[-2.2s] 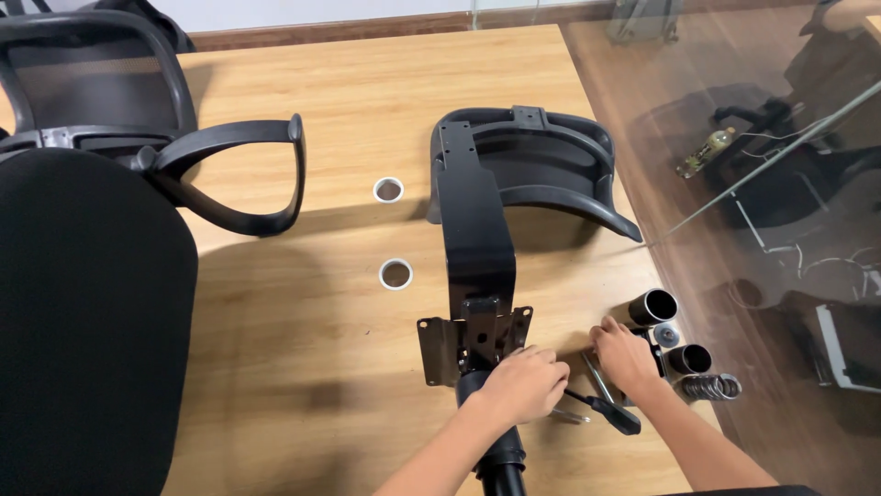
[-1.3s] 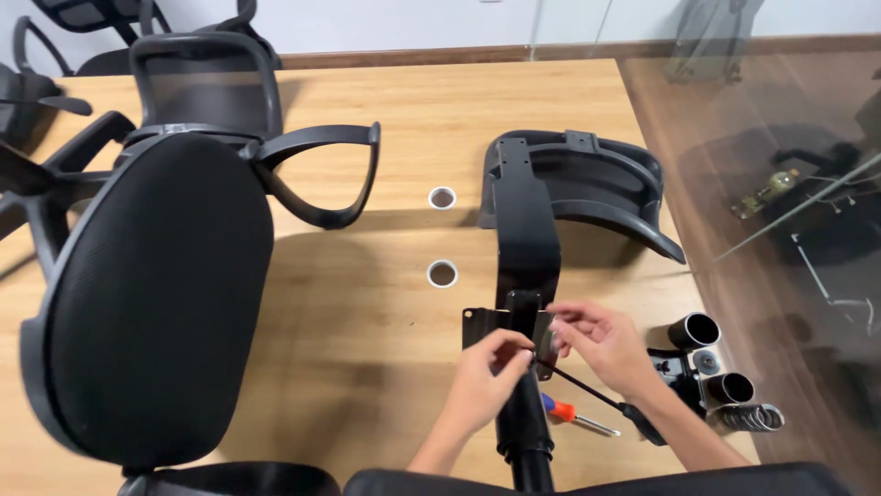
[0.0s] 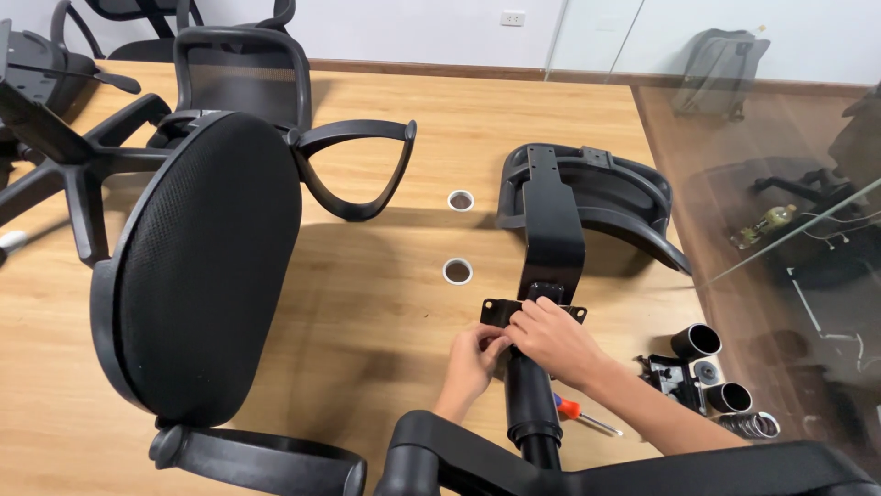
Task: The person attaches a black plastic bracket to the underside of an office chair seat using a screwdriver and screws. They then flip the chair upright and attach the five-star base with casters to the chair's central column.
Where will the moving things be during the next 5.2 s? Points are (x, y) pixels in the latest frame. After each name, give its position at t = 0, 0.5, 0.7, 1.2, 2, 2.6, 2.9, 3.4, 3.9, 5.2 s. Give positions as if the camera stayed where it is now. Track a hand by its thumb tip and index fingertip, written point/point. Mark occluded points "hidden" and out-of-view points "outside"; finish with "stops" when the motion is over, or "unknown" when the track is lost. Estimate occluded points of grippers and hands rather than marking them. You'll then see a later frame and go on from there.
right hand: (526, 338)/(521, 334) (523, 335)/(515, 331) (526, 336)/(518, 333) (527, 332)/(515, 328) (530, 335)/(517, 329) (531, 335)/(520, 330) (532, 336)/(518, 331) (531, 337)/(522, 334) (529, 351)/(513, 338) (574, 234)/(559, 229)

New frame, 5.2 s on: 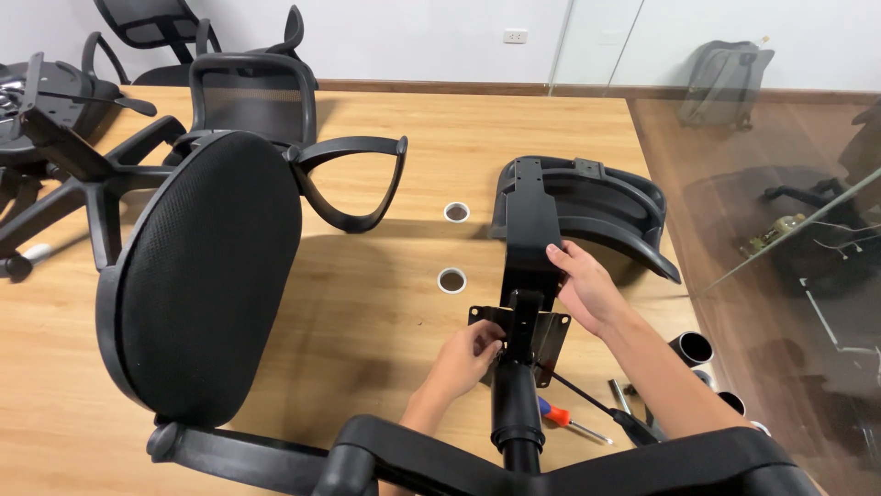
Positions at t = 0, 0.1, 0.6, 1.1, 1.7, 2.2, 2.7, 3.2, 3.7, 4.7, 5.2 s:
black L-shaped backrest bracket: (531, 237) (530, 237) (529, 238) (524, 236) (521, 238) (521, 235) (526, 251) (548, 323) (557, 404) (559, 422) (561, 433)
five-star chair base with column and seat plate: (518, 434) (516, 435) (518, 434) (527, 427) (513, 445) (513, 445) (513, 445) (513, 445) (513, 445) outside (530, 469)
left hand: (500, 346)/(499, 338) (503, 346)/(501, 337) (517, 338)/(495, 321) (543, 335)/(525, 342) (502, 290)/(498, 303) (496, 269)/(498, 264) (511, 271)/(513, 280) (529, 379)/(542, 362) (515, 468)/(514, 452) (518, 468)/(503, 438) (520, 477)/(520, 444)
right hand: (552, 246)/(539, 241) (552, 247)/(539, 242) (555, 252)/(538, 251) (649, 311)/(637, 313) (629, 308)/(616, 313) (531, 243)/(519, 233) (536, 301)/(533, 263) (536, 399)/(519, 356) (551, 476)/(540, 464) (611, 480)/(583, 449) unknown

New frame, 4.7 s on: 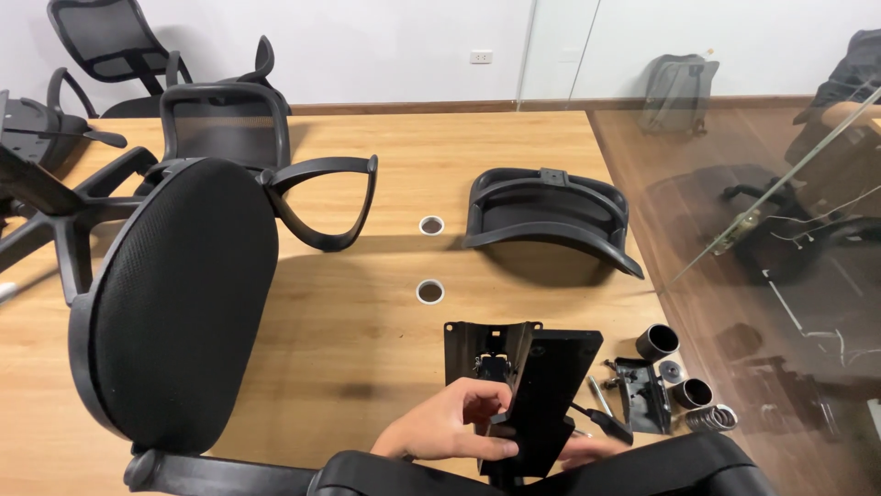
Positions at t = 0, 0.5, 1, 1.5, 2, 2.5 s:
black L-shaped backrest bracket: (546, 406) (549, 417) (533, 338) (523, 281) (531, 279) (527, 290)
five-star chair base with column and seat plate: (530, 488) (524, 459) (517, 427) (510, 391) (519, 391) (520, 379)
left hand: (511, 454)/(495, 429) (514, 463)/(512, 433) (509, 379)/(503, 369) (507, 303)/(499, 297) (516, 304)/(509, 296) (510, 315)/(531, 291)

